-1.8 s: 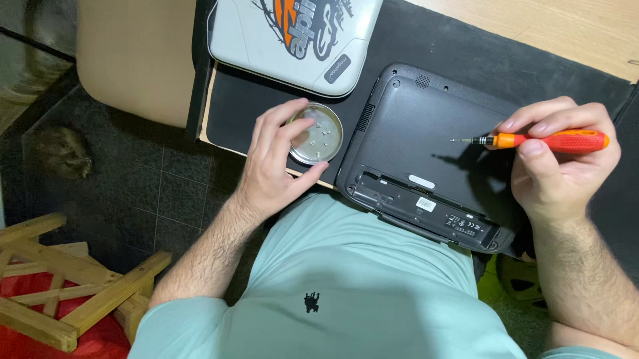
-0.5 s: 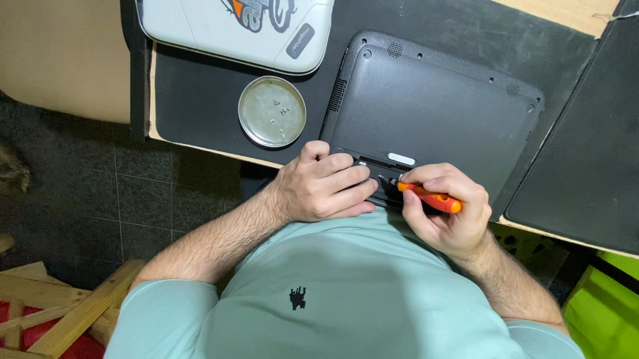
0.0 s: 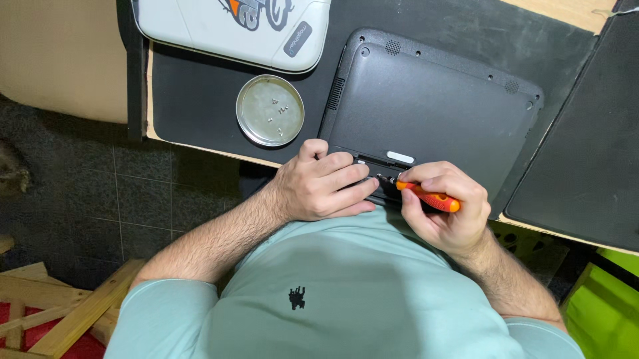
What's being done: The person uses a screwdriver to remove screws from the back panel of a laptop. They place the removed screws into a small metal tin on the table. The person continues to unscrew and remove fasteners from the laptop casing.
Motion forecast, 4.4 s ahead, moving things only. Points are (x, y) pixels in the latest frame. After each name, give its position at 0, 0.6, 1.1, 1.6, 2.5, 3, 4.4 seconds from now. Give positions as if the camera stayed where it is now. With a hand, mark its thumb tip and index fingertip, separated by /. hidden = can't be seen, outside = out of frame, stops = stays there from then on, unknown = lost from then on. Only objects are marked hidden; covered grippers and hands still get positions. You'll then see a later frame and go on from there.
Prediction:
orange and red screwdriver: (424, 194) (417, 194) (387, 184) (384, 181) (378, 178) (387, 181) (381, 182)
right hand: (403, 187)/(425, 188) (400, 183)/(406, 181) (399, 181)/(413, 198) (405, 191)/(409, 200) (428, 189)/(411, 191) (382, 190)/(427, 205) (400, 183)/(420, 211)

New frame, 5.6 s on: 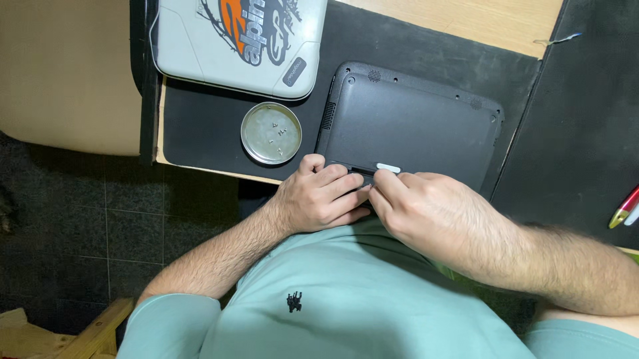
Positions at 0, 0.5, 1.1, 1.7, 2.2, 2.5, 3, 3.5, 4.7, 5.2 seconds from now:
orange and red screwdriver: hidden (422, 185) (418, 179) (419, 178) (417, 177) (418, 178) (420, 177) (452, 190) (444, 194) (444, 194)
small silver screw: hidden hidden hidden hidden hidden hidden hidden (372, 159) (388, 167) (389, 165)
left hand: (372, 205)/(354, 196) (372, 207)/(366, 189) (287, 139)/(275, 123) (283, 132)/(277, 127) (289, 124)/(283, 129) (283, 122)/(286, 129) (293, 125)/(289, 124) (368, 155)/(374, 156) (385, 162)/(390, 164) (385, 162)/(390, 163)
right hand: (399, 195)/(396, 205) (402, 190)/(412, 181) (401, 173)/(411, 172) (400, 172)/(411, 171) (400, 171)/(405, 171) (401, 171)/(406, 172) (402, 170)/(407, 171) (454, 205)/(451, 189) (435, 201)/(453, 201) (436, 202)/(451, 203)

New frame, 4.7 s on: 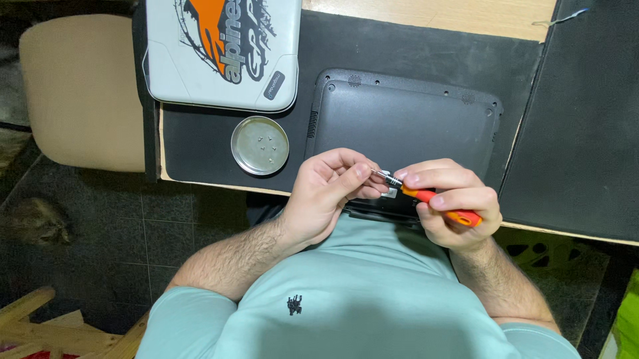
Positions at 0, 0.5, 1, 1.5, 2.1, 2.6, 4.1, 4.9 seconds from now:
orange and red screwdriver: (425, 196) (425, 197) (436, 196) (505, 215) (499, 224) (494, 222) (456, 206) (453, 206)
small silver screw: (371, 171) (373, 169) (373, 169) (444, 200) (448, 200) (447, 201) hidden hidden
left hand: (367, 166)/(375, 168) (367, 166)/(375, 167) (360, 165)/(375, 162) (408, 208)/(403, 206) (430, 224)/(437, 207) (429, 220)/(437, 206) (427, 207)/(436, 204) (422, 208)/(438, 204)
right hand: (416, 204)/(434, 204) (417, 205)/(432, 206) (429, 204)/(448, 202) (493, 210)/(526, 209) (475, 207)/(502, 216) (468, 203)/(493, 215) (460, 210)/(489, 225) (512, 225)/(483, 230)

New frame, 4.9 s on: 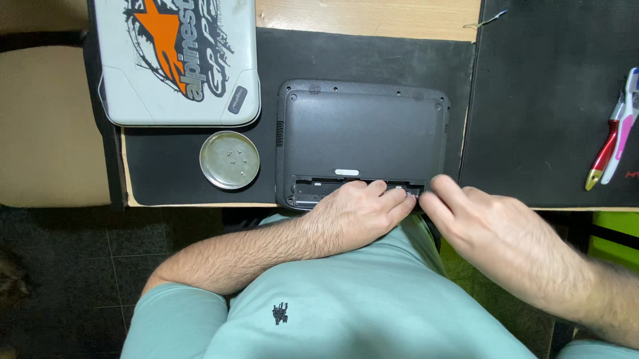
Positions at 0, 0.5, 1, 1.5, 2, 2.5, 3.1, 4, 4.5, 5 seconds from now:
orange and red screwdriver: (421, 198) (419, 198) (419, 197) (419, 198) (421, 197) (419, 199) (423, 194) (431, 184) (277, 137) (255, 137)
left hand: (393, 204)/(407, 198) (393, 202)/(405, 200) (394, 205)/(407, 199) (390, 203)/(400, 202) (392, 203)/(401, 202) (391, 201)/(406, 197) (393, 205)/(408, 195) (358, 225)/(337, 226) (205, 161)/(207, 158) (217, 160)/(215, 152)
right hand: (473, 208)/(450, 216) (461, 208)/(450, 221) (457, 206)/(451, 212) (466, 208)/(452, 219) (454, 205)/(456, 217) (460, 209)/(454, 220) (453, 212)/(443, 212) (407, 185)/(419, 180) (265, 144)/(267, 129) (247, 142)/(249, 129)

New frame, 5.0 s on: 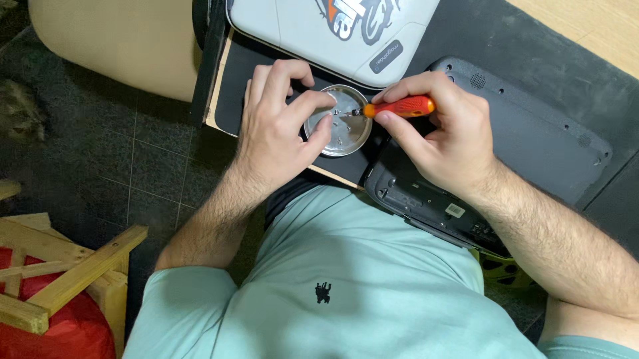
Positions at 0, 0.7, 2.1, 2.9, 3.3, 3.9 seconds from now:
orange and red screwdriver: (391, 109) (388, 112) (398, 109) (485, 198) (464, 223) (460, 222)
small silver screw: (336, 113) (336, 113) (345, 114) (414, 187) (411, 204) (409, 205)
left hand: (325, 112)/(329, 104) (328, 112)/(334, 105) (340, 108)/(341, 110) (368, 189)/(362, 186) (409, 216)/(405, 203) (411, 216)/(403, 202)
right hand: (378, 110)/(390, 97) (375, 112)/(386, 105) (384, 109)/(400, 99) (482, 201)/(507, 193) (445, 218)/(482, 221) (441, 219)/(475, 222)

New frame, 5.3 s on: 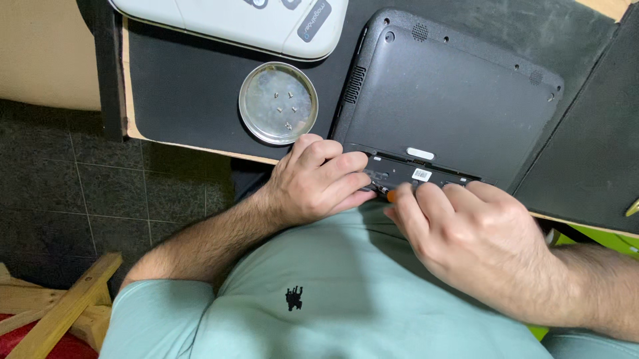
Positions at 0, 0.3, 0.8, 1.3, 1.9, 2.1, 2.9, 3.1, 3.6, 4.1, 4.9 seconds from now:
orange and red screwdriver: (391, 195) (390, 195) (380, 194) (384, 196) (385, 196) (388, 195) (392, 191) (389, 193) (380, 190) (379, 191) (340, 130)
left hand: (378, 190)/(364, 177) (378, 189)/(362, 177) (375, 192)/(364, 178) (375, 190)/(363, 179) (376, 190)/(363, 178) (376, 191)/(363, 178) (376, 189)/(360, 178) (377, 191)/(362, 178) (377, 189)/(360, 177) (375, 188)/(358, 179) (312, 143)/(272, 134)
right hand: (389, 208)/(416, 202) (384, 210)/(426, 222) (415, 208)/(407, 209) (405, 198)/(416, 219) (391, 203)/(420, 226) (425, 207)/(413, 215) (402, 196)/(421, 211) (418, 211)/(404, 203) (412, 209)/(406, 208) (418, 210)/(415, 226) (319, 136)/(327, 126)

